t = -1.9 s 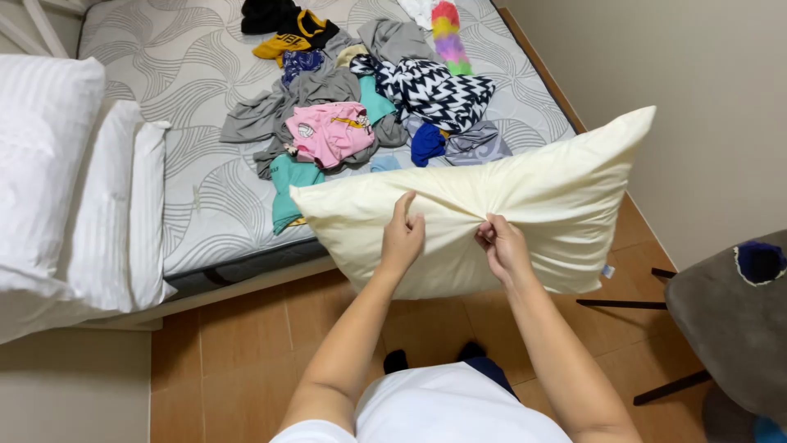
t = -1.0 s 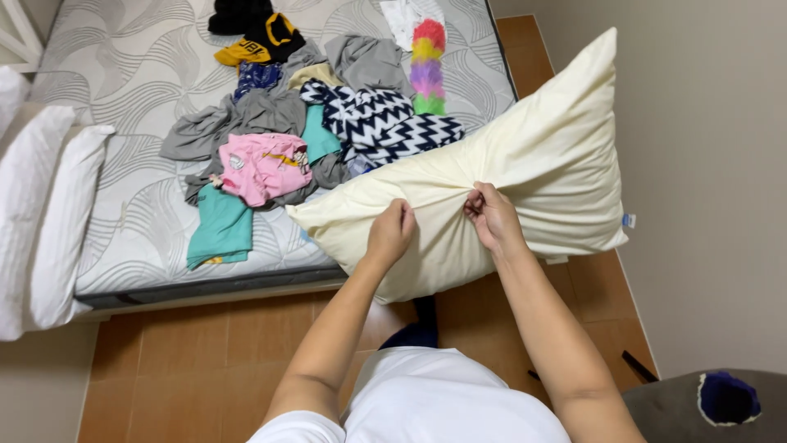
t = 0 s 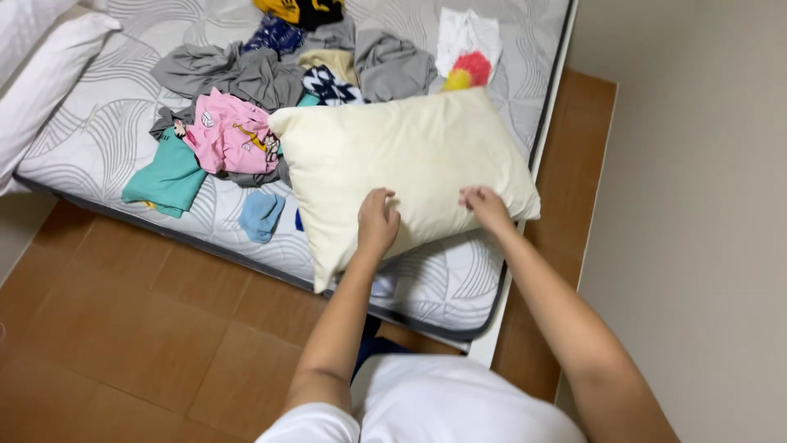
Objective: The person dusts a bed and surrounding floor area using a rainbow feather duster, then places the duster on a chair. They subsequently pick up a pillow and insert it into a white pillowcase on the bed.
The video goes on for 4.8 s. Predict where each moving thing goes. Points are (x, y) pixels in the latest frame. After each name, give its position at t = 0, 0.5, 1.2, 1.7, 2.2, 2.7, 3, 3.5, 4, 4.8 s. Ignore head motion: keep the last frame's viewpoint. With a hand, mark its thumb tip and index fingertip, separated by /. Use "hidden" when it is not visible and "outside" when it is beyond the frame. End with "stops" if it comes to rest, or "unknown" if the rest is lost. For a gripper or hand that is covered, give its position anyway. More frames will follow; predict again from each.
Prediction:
cream pillow: (403, 172) (388, 81) (388, 81) (388, 81) (388, 81) (388, 81) (388, 81) (388, 81) (388, 81) (463, 121)
left hand: (392, 211)/(390, 195) (375, 244)/(370, 233) (371, 155)/(343, 142) (372, 185)/(344, 180) (394, 139)/(377, 126) (385, 97)/(355, 91) (468, 102)/(444, 90) (450, 148)/(445, 130) (346, 212)/(341, 224) (374, 124)/(386, 126)
right hand: (469, 185)/(462, 186) (409, 227)/(406, 215) (398, 145)/(388, 125) (331, 164)/(312, 160) (378, 113)/(369, 100) (423, 158)/(420, 132) (457, 197)/(445, 187) (467, 160)/(465, 162) (428, 180)/(427, 208) (464, 59)/(466, 76)

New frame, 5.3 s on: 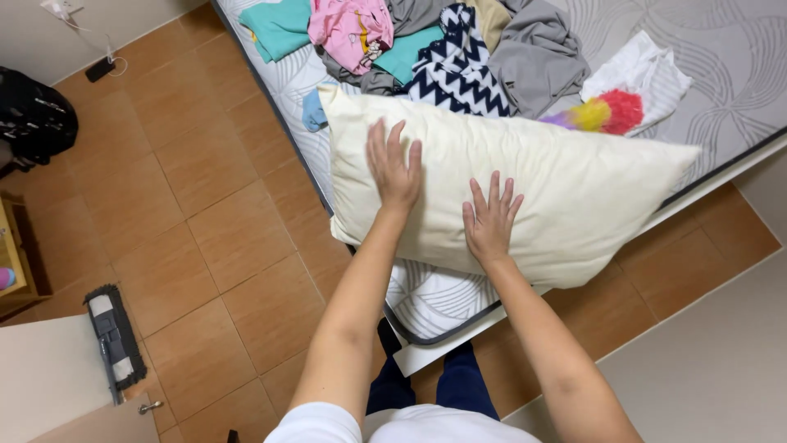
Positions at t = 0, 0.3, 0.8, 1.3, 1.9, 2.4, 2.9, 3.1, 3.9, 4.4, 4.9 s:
cream pillow: (486, 191) (477, 164) (463, 164) stops
white pillowcase: (639, 79) (639, 79) (639, 79) (639, 79) (639, 79) (639, 79) (639, 79) (639, 79) (639, 79) (639, 79) (701, 30)
left hand: (418, 144)/(401, 122) (461, 229)/(459, 198) (514, 165)/(507, 139) (555, 224)/(566, 207) (474, 250)/(465, 237) (570, 267)/(565, 255) (663, 214)/(656, 203) (693, 172)/(684, 164) (660, 72)/(650, 74) (636, 75)/(610, 61) (701, 67)/(690, 75)
right hand: (463, 205)/(470, 180) (441, 201)/(440, 176) (592, 206)/(607, 194) (538, 247)/(552, 222) (514, 248)/(510, 241) (561, 267)/(556, 254) (650, 219)/(639, 221) (673, 192)/(666, 187) (675, 117)/(667, 112) (668, 101)/(659, 99) (660, 111)/(653, 107)

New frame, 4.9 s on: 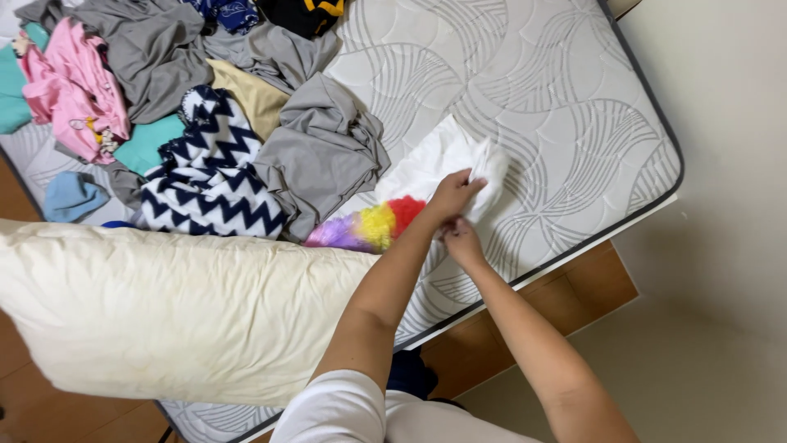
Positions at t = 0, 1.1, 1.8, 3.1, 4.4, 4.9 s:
rainbow feather duster: (350, 231) (539, 343) (582, 383) (530, 153) outside (538, 78)
white pillowcase: (445, 170) (418, 214) (418, 214) (421, 157) (291, 135) (291, 135)
left hand: (483, 184)/(480, 186) (610, 309)/(621, 293) (407, 418)/(400, 415) (468, 261)/(461, 265) (472, 101)/(468, 106) (472, 188)/(465, 193)
right hand: (444, 229)/(441, 220) (457, 305)/(452, 287) (531, 335)/(534, 321) (444, 162)/(472, 146) (532, 203)/(573, 199) (545, 201)/(564, 194)

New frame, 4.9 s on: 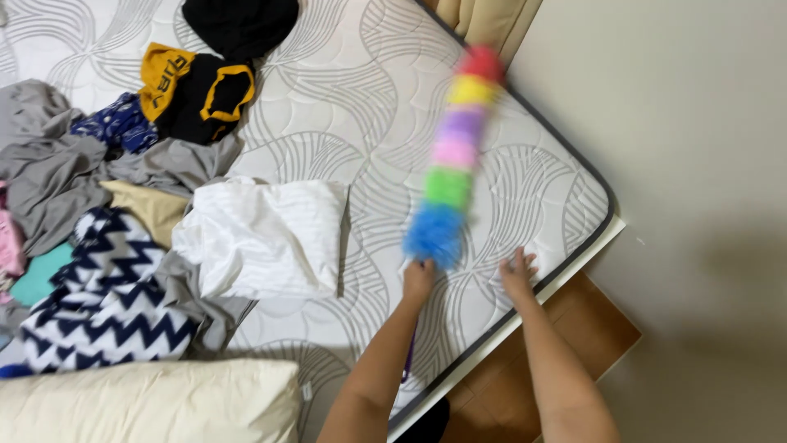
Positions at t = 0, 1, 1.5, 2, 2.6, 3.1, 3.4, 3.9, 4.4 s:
rainbow feather duster: (456, 150) (449, 392) outside outside outside outside outside outside outside
left hand: (424, 258)/(422, 263) outside outside outside outside outside outside outside outside
right hand: (501, 259)/(522, 247) outside/(427, 428) outside outside outside outside outside outside outside

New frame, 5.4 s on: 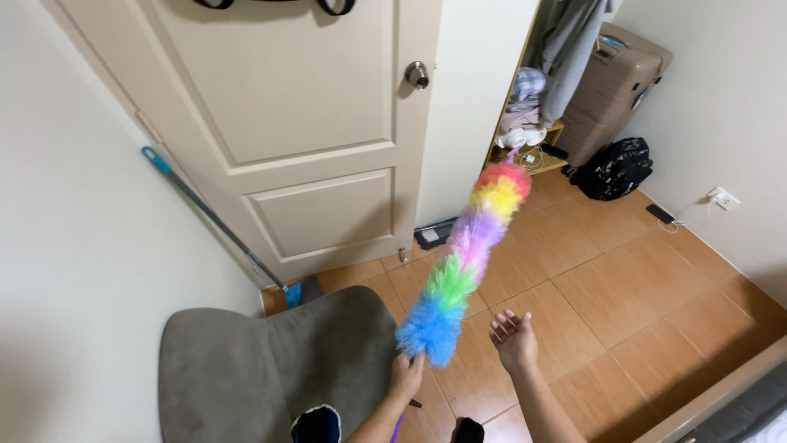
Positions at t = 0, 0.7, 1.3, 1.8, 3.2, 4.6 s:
rainbow feather duster: (470, 252) (538, 159) (542, 68) (553, 53) (610, 61) (621, 19)
left hand: (422, 348)/(422, 357) (471, 251)/(472, 255) (467, 149)/(467, 155) (477, 113)/(476, 120) (522, 98)/(524, 103) (570, 64)/(569, 71)
right hand: (528, 313)/(507, 312) (516, 238)/(504, 250) (517, 147)/(502, 151) (514, 116)/(501, 117) (535, 107)/(524, 106) (612, 58)/(597, 62)

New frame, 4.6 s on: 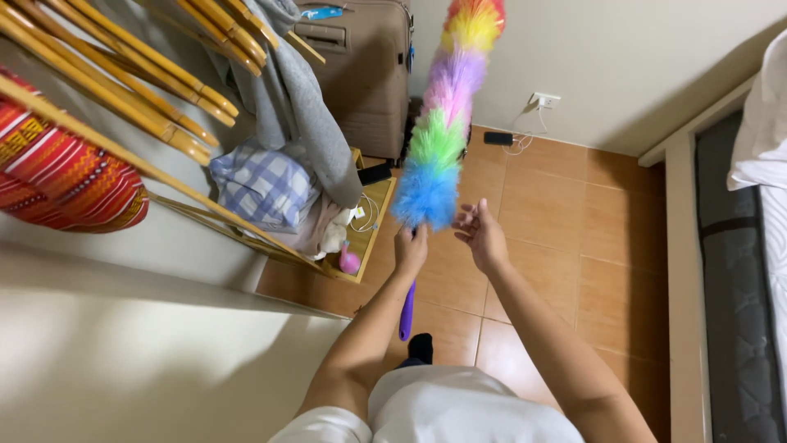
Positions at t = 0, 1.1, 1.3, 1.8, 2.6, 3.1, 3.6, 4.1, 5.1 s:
rainbow feather duster: (448, 105) outside outside outside outside outside outside outside (427, 36)
left hand: (425, 219)/(427, 220) (401, 42)/(402, 49) (391, 32)/(393, 39) (370, 19)/(376, 29) (416, 49)/(412, 55) (410, 5)/(409, 14) (444, 46)/(439, 50) (407, 78)/(401, 78) (400, 160)/(398, 152)
right hand: (485, 202)/(464, 207) (445, 15)/(432, 31) outside/(418, 18) outside outside/(417, 8) outside/(436, 11) (486, 11)/(473, 21) (429, 60)/(417, 73) (405, 112)/(405, 110)

